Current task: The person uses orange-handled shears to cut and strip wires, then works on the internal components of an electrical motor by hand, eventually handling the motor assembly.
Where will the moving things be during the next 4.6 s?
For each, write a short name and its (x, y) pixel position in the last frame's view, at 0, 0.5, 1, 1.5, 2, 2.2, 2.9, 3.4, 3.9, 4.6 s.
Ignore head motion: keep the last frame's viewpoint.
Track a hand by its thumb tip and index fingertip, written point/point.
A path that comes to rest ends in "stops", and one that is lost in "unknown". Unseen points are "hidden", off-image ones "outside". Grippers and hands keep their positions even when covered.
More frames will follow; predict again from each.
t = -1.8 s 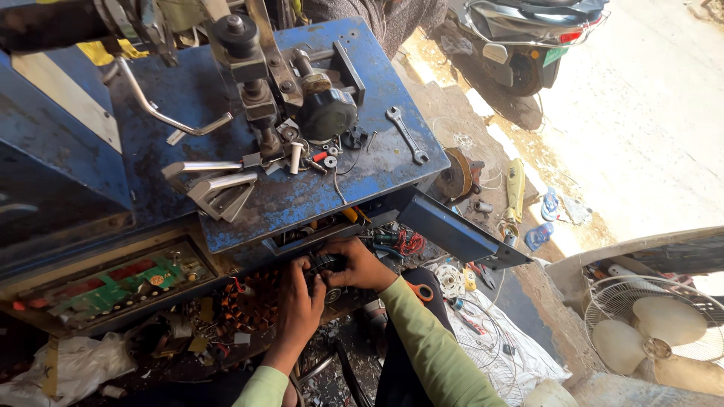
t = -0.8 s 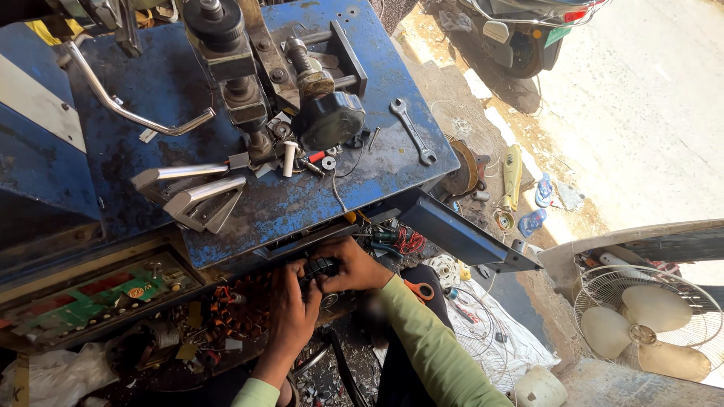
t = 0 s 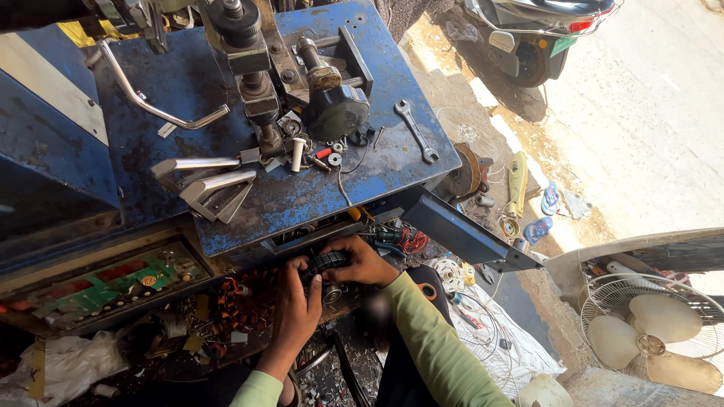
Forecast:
dark slotted motor stator with shaft: (326, 269) (327, 272) (328, 273) (327, 272) (324, 274) (321, 282) (323, 313) stops
orange-handled scissors: (422, 289) (422, 289) (422, 289) (422, 289) (422, 289) (422, 289) (422, 289) (422, 289) (422, 289) (407, 286)
left hand: (318, 276)/(308, 262) (321, 279)/(311, 265) (320, 280)/(309, 268) (320, 278)/(310, 268) (316, 282)/(302, 267) (298, 305)/(285, 298) (198, 377)/(180, 353) (183, 336)/(170, 334) (207, 328)/(202, 327) (197, 309)/(200, 305)
right hand: (326, 278)/(321, 261) (328, 279)/(320, 260) (328, 278)/(322, 262) (327, 277)/(320, 263) (327, 277)/(320, 259) (329, 287)/(325, 251) (342, 354)/(351, 346) (326, 377)/(333, 371) (327, 378)/(334, 372) (409, 288)/(408, 273)

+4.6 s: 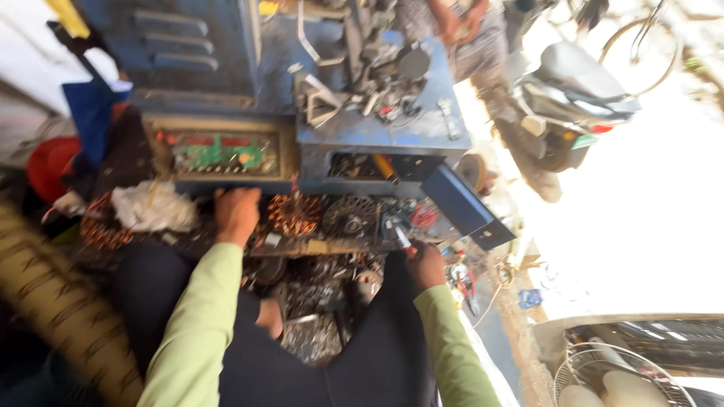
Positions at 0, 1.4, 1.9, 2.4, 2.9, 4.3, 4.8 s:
orange-handled scissors: (408, 246) (364, 309) (366, 308) (366, 308) (409, 261) (412, 249) (412, 249)
small tan insulation paper piece: hidden (347, 275) (349, 274) (351, 277) hidden (322, 234) (332, 224)
left hand: (253, 200)/(256, 199) (352, 280)/(351, 277) (351, 278)/(350, 275) (353, 280)/(353, 277) (341, 286)/(338, 279) (324, 240)/(321, 244) (329, 225)/(325, 225)
right hand: (410, 248)/(413, 238) (357, 330)/(361, 304) (360, 328)/(361, 302) (359, 322)/(363, 302) (414, 257)/(417, 251) (332, 243)/(335, 241) (337, 234)/(336, 235)

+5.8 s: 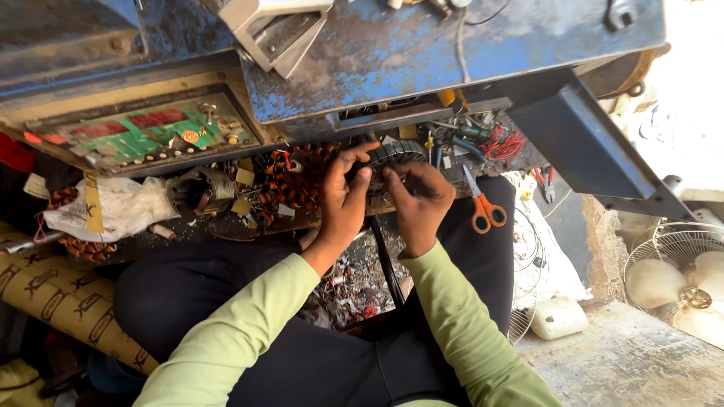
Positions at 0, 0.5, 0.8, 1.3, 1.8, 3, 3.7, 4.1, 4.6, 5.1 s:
left hand: (368, 169)/(368, 160) (364, 169)/(369, 158) (378, 178)/(367, 155) (379, 174)/(367, 154) (378, 172)/(366, 153) (374, 172)/(355, 143) (376, 175)/(356, 143) (380, 166)/(364, 137) (380, 168)/(372, 141) (382, 171)/(370, 160)
right hand: (388, 173)/(396, 172) (378, 174)/(392, 168) (391, 181)/(392, 167) (389, 177)/(385, 166) (385, 171)/(404, 152) (385, 172)/(400, 149) (388, 175)/(383, 152) stops

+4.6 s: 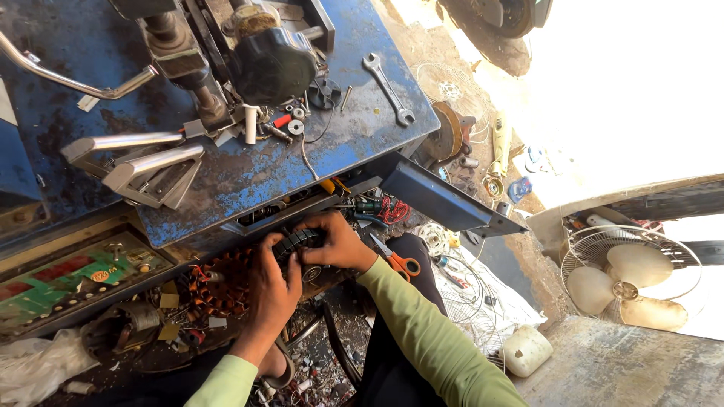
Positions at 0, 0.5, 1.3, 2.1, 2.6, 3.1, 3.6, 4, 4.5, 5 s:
orange-handled scissors: (396, 260) (396, 260) (396, 260) (396, 260) (396, 258) (400, 253) (380, 349) outside outside outside
small tan insulation paper piece: (169, 300) (169, 300) (169, 300) (169, 300) (196, 324) (228, 353) (267, 387) outside stops
left hand: (294, 256)/(280, 235) (297, 258)/(283, 252) (295, 252)/(280, 250) (235, 313)/(230, 303) (158, 336)/(151, 333) (157, 316)/(162, 320) (265, 392)/(252, 384) outside outside outside
right hand: (303, 255)/(296, 235) (303, 260)/(296, 237) (299, 260)/(293, 235) (343, 236)/(346, 234) (396, 275)/(399, 269) (396, 276)/(402, 258) (378, 386)/(372, 357) outside outside outside

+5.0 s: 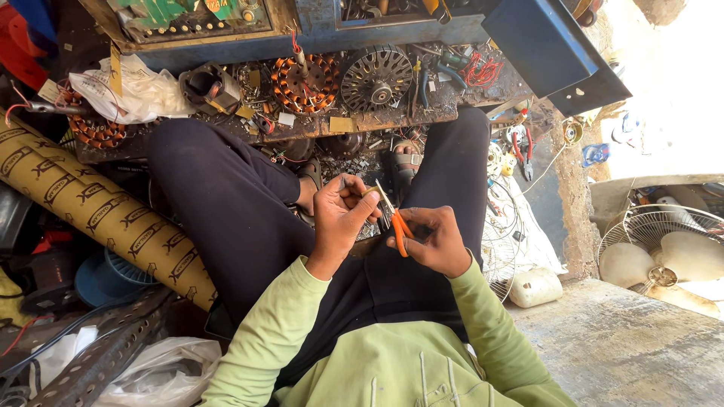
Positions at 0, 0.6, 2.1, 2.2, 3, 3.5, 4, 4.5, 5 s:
dark slotted motor stator with shaft: (377, 80) (377, 80) (377, 80) (377, 80) (377, 80) (386, 87) (382, 100) stops
orange-handled scissors: (397, 223) (459, 127) (462, 140) stops
small tan insulation paper piece: (372, 190) (379, 193) (397, 200) (395, 192) (397, 70) (405, 83) hidden hidden hidden
left hand: (375, 193)/(367, 192) (375, 193)/(372, 187) (393, 204)/(389, 208) (389, 192)/(384, 196) (401, 60)/(395, 56) (378, 35)/(382, 27) (375, 57)/(381, 47) (372, 58)/(379, 50) (383, 69)/(375, 35)
right hand: (392, 240)/(394, 218) (457, 141)/(468, 134) (407, 205)/(408, 196) (408, 204)/(412, 183) (398, 87)/(400, 77) (406, 84)/(412, 79) (386, 75)/(392, 73) (382, 74)/(391, 72) (390, 79)/(392, 74)

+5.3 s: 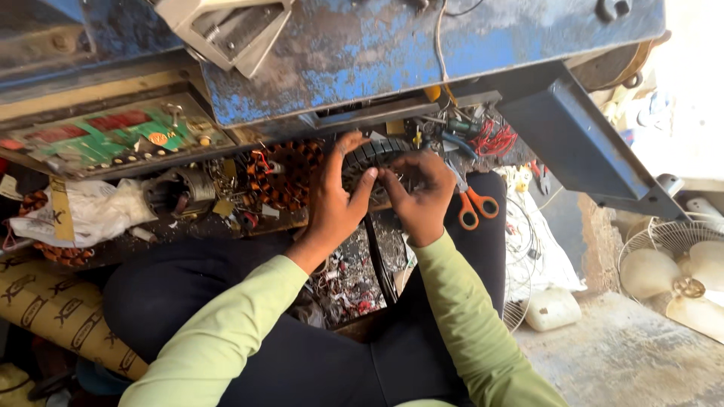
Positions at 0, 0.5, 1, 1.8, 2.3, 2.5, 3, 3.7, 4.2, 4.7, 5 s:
dark slotted motor stator with shaft: (378, 166) (375, 162) (374, 157) (376, 157) (376, 152) (372, 153) (371, 157) (379, 155) (375, 153) (379, 167) (404, 222)
left hand: (372, 170)/(356, 134) (372, 169)/(345, 122) (371, 167)/(340, 117) (373, 163)/(366, 122) (372, 164)/(366, 145) (369, 165)/(359, 140) (371, 162)/(356, 138) (372, 166)/(364, 147) (367, 174)/(355, 147) (359, 173)/(350, 159) (374, 214)/(369, 207)
right hand: (385, 171)/(395, 168) (391, 171)/(388, 133) (387, 169)/(382, 138) (383, 168)/(383, 136) (382, 169)/(378, 136) (388, 169)/(380, 136) (380, 166)/(379, 139) (380, 168)/(379, 139) (383, 169)/(379, 141) (392, 170)/(383, 143) (403, 196)/(398, 175)

